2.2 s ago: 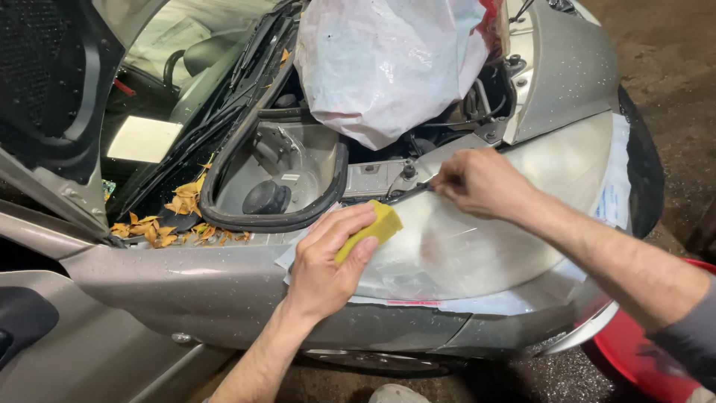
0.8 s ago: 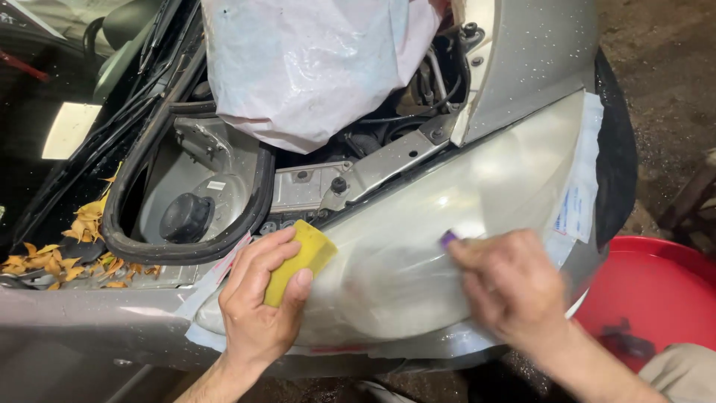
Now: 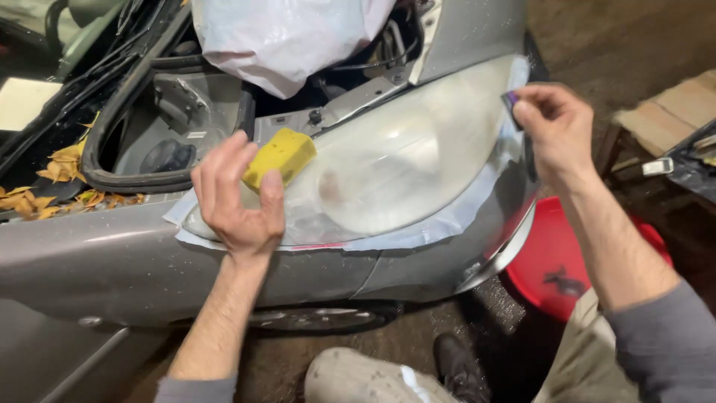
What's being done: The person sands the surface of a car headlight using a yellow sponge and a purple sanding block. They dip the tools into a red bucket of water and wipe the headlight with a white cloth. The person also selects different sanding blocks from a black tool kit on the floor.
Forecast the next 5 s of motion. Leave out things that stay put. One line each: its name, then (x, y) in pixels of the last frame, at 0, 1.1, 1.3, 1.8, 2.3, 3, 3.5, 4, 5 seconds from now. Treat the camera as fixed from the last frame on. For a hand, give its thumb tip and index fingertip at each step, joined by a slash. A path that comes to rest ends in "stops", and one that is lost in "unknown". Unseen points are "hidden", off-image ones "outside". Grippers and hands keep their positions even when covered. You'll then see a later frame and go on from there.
yellow sponge: (280, 160) (280, 160) (280, 160) (280, 160) (280, 160) (280, 160) (280, 160) (280, 160) (295, 152)
purple sanding block wrapped in sandpaper: (512, 104) (462, 252) (454, 265) (465, 277) (464, 294) (456, 290) (458, 294) (396, 203) (396, 95)
left hand: (273, 175)/(254, 147) (448, 263)/(443, 252) (453, 285)/(442, 265) (454, 296)/(452, 280) (443, 316)/(453, 297) (451, 312)/(447, 299) (451, 320)/(450, 292) (389, 238)/(395, 207) (326, 190)/(295, 131)
right hand: (517, 104)/(518, 92) (470, 260)/(483, 212) (464, 271)/(475, 231) (472, 277)/(484, 255) (470, 308)/(478, 292) (464, 314)/(470, 287) (464, 313)/(469, 287) (413, 223)/(414, 208) (405, 98)/(403, 98)

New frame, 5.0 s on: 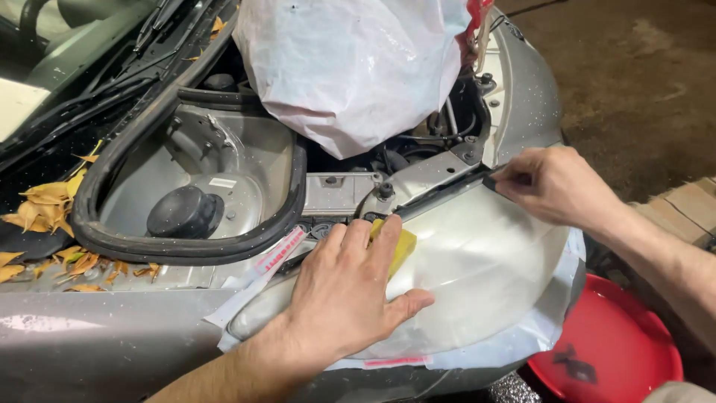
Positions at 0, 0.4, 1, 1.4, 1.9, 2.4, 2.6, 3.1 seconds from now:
yellow sponge: (390, 246) (400, 246) (401, 254) (400, 251) (385, 254) (406, 222) (409, 194) (409, 167)
purple sanding block wrapped in sandpaper: (491, 180) (510, 177) (515, 169) (520, 210) (575, 169) (564, 141) (548, 137) (543, 131)
left hand: (429, 298)/(392, 220) (434, 293)/(407, 217) (453, 286)/(408, 218) (455, 284)/(409, 212) (434, 287)/(404, 216) (456, 244)/(411, 183) (463, 216)/(419, 161) (459, 171)/(417, 152)
right hand: (505, 186)/(499, 184) (520, 184)/(515, 183) (525, 174)/(523, 175) (531, 223)/(522, 226) (585, 174)/(579, 174) (568, 147)/(564, 141) (554, 147)/(547, 137) (547, 144)/(541, 132)

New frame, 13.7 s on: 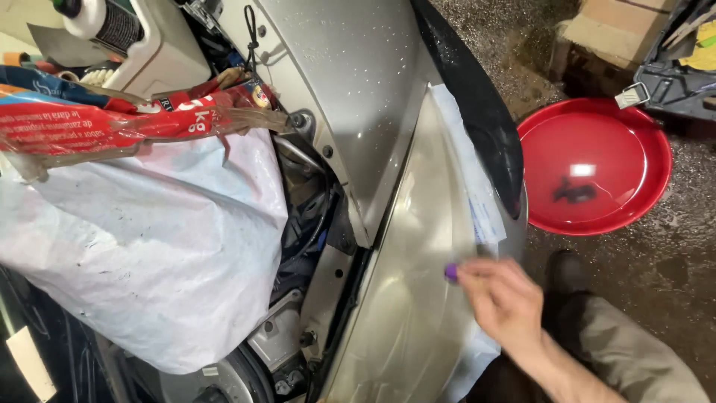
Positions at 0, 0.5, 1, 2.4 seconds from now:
purple sanding block wrapped in sandpaper: (452, 272) (446, 179) (467, 287) (490, 366)
right hand: (460, 266)/(454, 266) (452, 186)/(455, 184) (472, 295)/(474, 297) (576, 342)/(546, 318)

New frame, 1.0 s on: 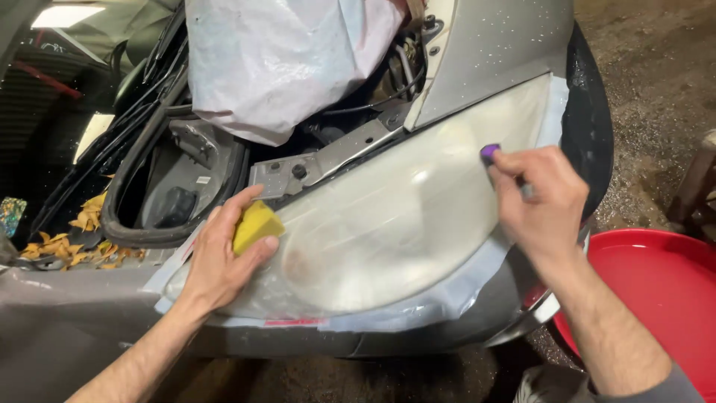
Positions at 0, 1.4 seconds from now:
yellow sponge: (256, 227) (362, 198)
purple sanding block wrapped in sandpaper: (490, 153) (461, 226)
left hand: (274, 242)/(262, 191) (447, 234)/(458, 236)
right hand: (487, 173)/(490, 170) (565, 336)/(543, 298)

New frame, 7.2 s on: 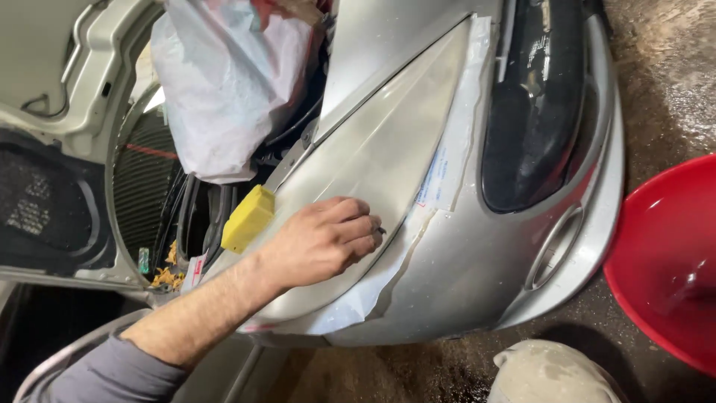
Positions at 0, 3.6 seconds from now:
left hand: (377, 240)/(364, 243) (290, 326)/(292, 326)

